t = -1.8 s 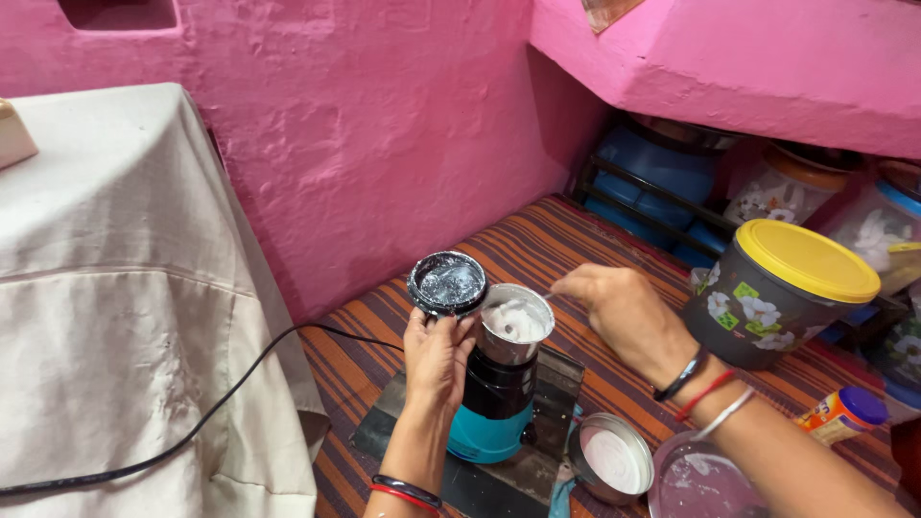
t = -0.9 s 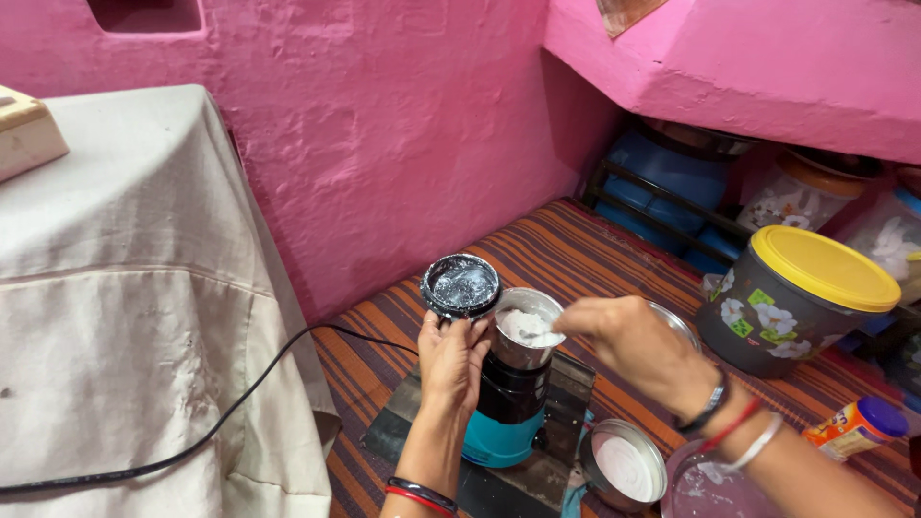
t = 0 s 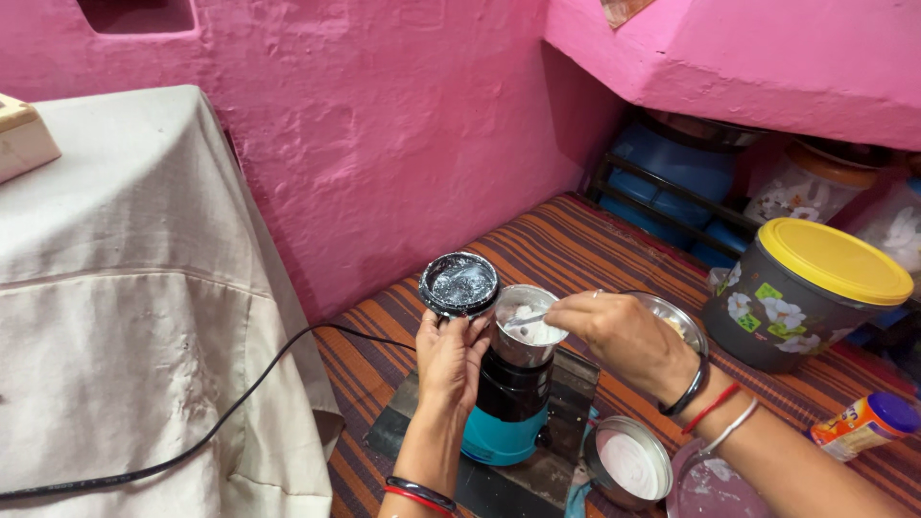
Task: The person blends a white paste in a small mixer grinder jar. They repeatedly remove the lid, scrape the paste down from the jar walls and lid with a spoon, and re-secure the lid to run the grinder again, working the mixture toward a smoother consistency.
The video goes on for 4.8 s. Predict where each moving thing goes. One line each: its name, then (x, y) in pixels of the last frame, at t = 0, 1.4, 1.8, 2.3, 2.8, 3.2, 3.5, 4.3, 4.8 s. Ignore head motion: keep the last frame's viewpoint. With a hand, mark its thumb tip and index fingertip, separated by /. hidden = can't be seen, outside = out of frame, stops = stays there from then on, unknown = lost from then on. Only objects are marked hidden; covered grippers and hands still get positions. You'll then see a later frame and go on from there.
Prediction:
steel spoon: (532, 319) (562, 307) (526, 314) (520, 317) (540, 325) (561, 307) (551, 329) (571, 314) (551, 333)
right hand: (567, 335)/(550, 318) (578, 278)/(566, 289) (558, 319)/(545, 308) (545, 313)/(538, 310) (553, 311)/(548, 306) (572, 276)/(568, 293) (574, 317)/(563, 311) (630, 341)/(600, 315) (598, 344)/(565, 326)

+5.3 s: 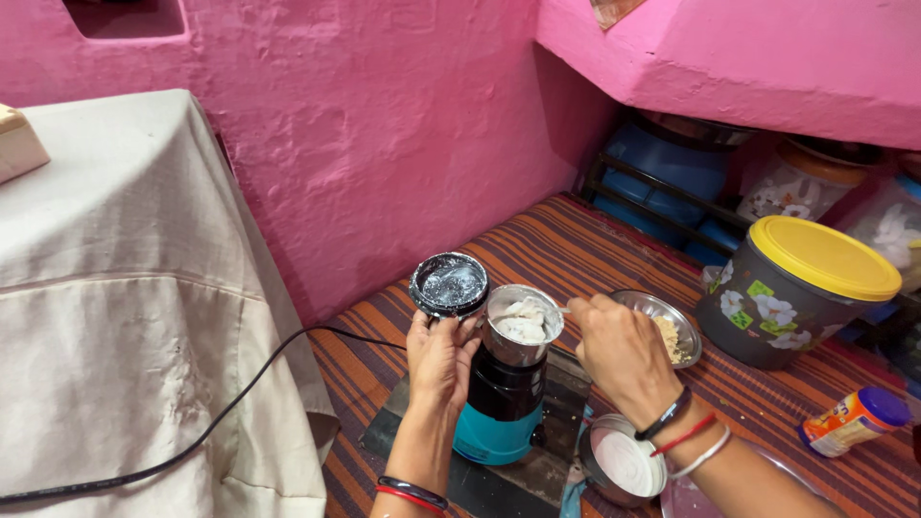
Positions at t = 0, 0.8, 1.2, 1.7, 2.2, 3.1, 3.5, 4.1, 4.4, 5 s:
steel spoon: (554, 311) (521, 313) (545, 311) (545, 320) (542, 302) (530, 302) (524, 290) (531, 288) (543, 306) (550, 298)
right hand: (598, 329)/(579, 310) (552, 329)/(531, 313) (587, 309)/(565, 303) (560, 304)/(549, 308) (577, 308)/(556, 293) (553, 291)/(540, 282) (557, 298)/(538, 286) (560, 279)/(544, 276) (575, 291)/(560, 288) (580, 280)/(571, 278)

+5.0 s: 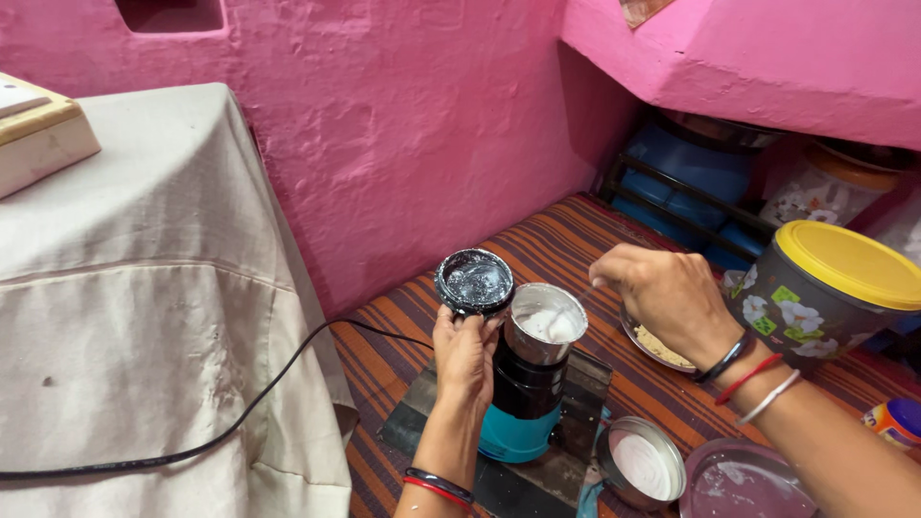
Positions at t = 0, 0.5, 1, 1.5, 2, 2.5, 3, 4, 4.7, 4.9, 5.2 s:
round black grinder jar lid: (475, 281) (474, 280) (471, 282) (469, 281) (473, 282) (476, 284) (475, 285) (476, 280) (553, 305) (553, 307) (542, 304)
steel spoon: (578, 296) (577, 316) (574, 331) (589, 318) (593, 330) (602, 321) (597, 334) (657, 466) (652, 460) stops
left hand: (482, 314)/(469, 289) (481, 313)/(469, 288) (481, 314)/(467, 285) (476, 314)/(467, 290) (479, 312)/(470, 291) (481, 314)/(472, 292) (479, 314)/(472, 291) (479, 313)/(470, 290) (519, 332)/(531, 288) (507, 333)/(529, 289) (531, 323)/(516, 283)
right hand: (610, 279)/(600, 277) (603, 299)/(594, 300) (610, 320)/(593, 323) (630, 339)/(615, 322) (634, 356)/(613, 329) (637, 345)/(630, 325) (630, 350)/(617, 332) (675, 473)/(665, 476) (625, 290)/(621, 284) (605, 292)/(603, 280) (568, 274)/(563, 260)

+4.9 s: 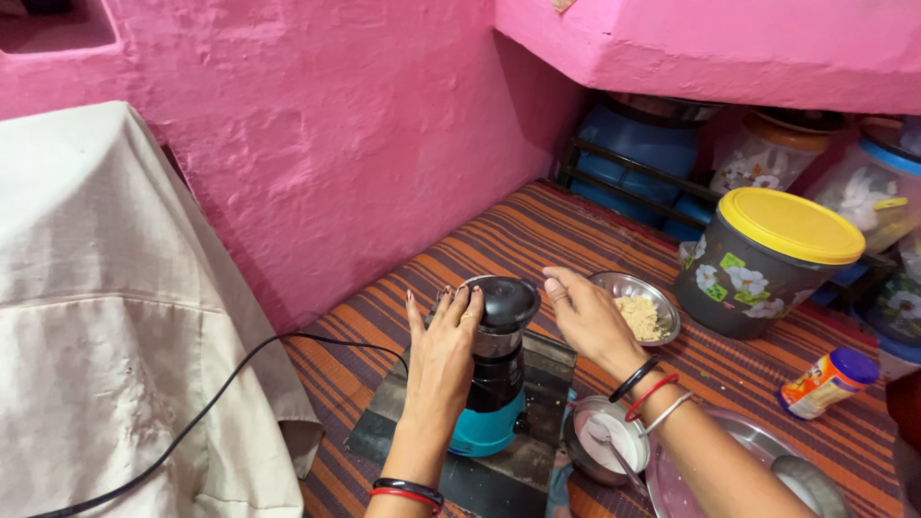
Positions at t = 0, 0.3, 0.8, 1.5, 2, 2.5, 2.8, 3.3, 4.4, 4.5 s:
left hand: (455, 333)/(472, 286) (478, 321)/(461, 281) (480, 306)/(457, 275) (485, 313)/(471, 275) (489, 308)/(482, 274) (516, 342)/(502, 285) stops
right hand: (548, 282)/(548, 269) (510, 267)/(507, 254) (487, 265)/(483, 259) (489, 274)/(479, 261) (524, 275)/(531, 256) (520, 415)/(525, 411) (524, 415)/(523, 422) (516, 415)/(525, 411) (527, 438)/(525, 432) (529, 441)/(529, 425)

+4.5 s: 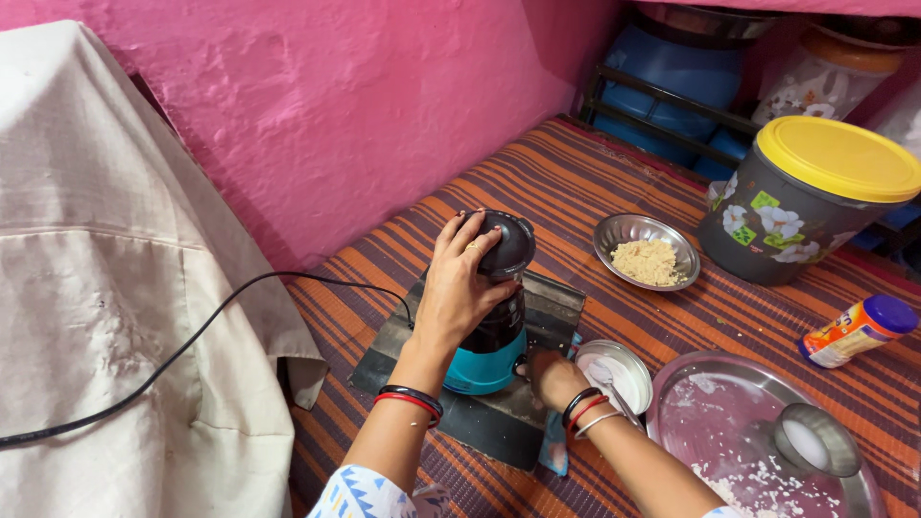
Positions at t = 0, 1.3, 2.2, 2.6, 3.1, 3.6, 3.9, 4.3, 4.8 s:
round black grinder jar lid: (495, 245) (470, 246) (512, 217) (575, 278) (597, 331) (580, 323) (569, 306) (402, 256) (376, 260)
steel spoon: (614, 391) (614, 391) (614, 391) (614, 391) (614, 391) (627, 399) (650, 377) (648, 316) (441, 247)
left hand: (514, 290)/(497, 232) (486, 275)/(442, 202) (489, 282)/(433, 204) (501, 292)/(510, 277) (527, 305)/(588, 297) (529, 301)/(584, 293) (516, 287)/(567, 272) (345, 251)/(389, 214) (320, 260)/(362, 227)
right hand: (532, 391)/(533, 375) (441, 266)/(480, 217) (533, 185)/(517, 185) (648, 240)/(596, 236) (662, 281)/(624, 287) (617, 406)/(629, 403) (681, 392)/(673, 387) (686, 342)/(677, 331) (501, 257)/(478, 241)

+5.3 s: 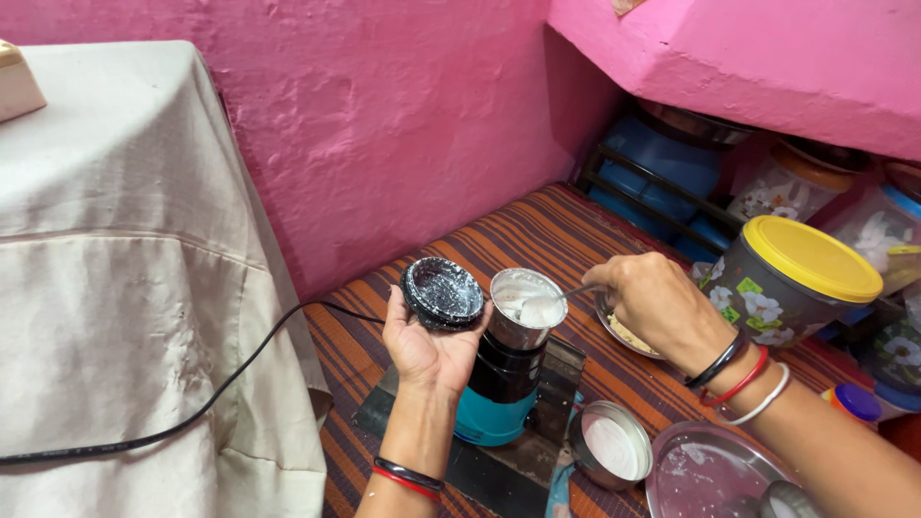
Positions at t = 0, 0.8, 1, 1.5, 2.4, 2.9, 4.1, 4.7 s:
steel spoon: (567, 295) (537, 271) (552, 294) (536, 279) (569, 297) (547, 316) (575, 295) (551, 302)
right hand: (613, 291)/(586, 280) (585, 276)/(553, 264) (584, 294)/(574, 291) (557, 264)/(540, 257) (589, 274)/(578, 280) (597, 324)/(578, 320) (610, 316)/(591, 292) (591, 301)/(565, 292)

